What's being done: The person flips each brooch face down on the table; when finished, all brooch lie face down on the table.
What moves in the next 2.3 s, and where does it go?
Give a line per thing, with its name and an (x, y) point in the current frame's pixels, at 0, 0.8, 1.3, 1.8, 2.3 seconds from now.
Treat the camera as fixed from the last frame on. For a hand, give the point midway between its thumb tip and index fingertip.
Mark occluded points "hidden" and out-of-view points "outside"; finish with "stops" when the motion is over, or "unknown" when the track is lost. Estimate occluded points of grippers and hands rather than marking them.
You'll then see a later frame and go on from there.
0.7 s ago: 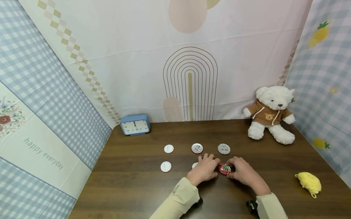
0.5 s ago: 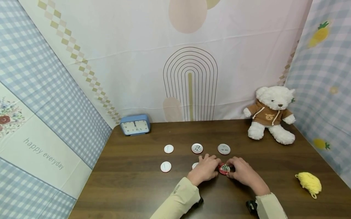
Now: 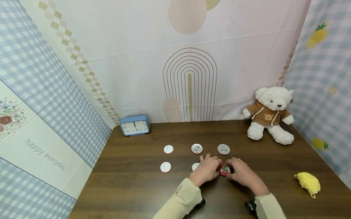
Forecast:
right hand: (226, 172) (229, 168) stops

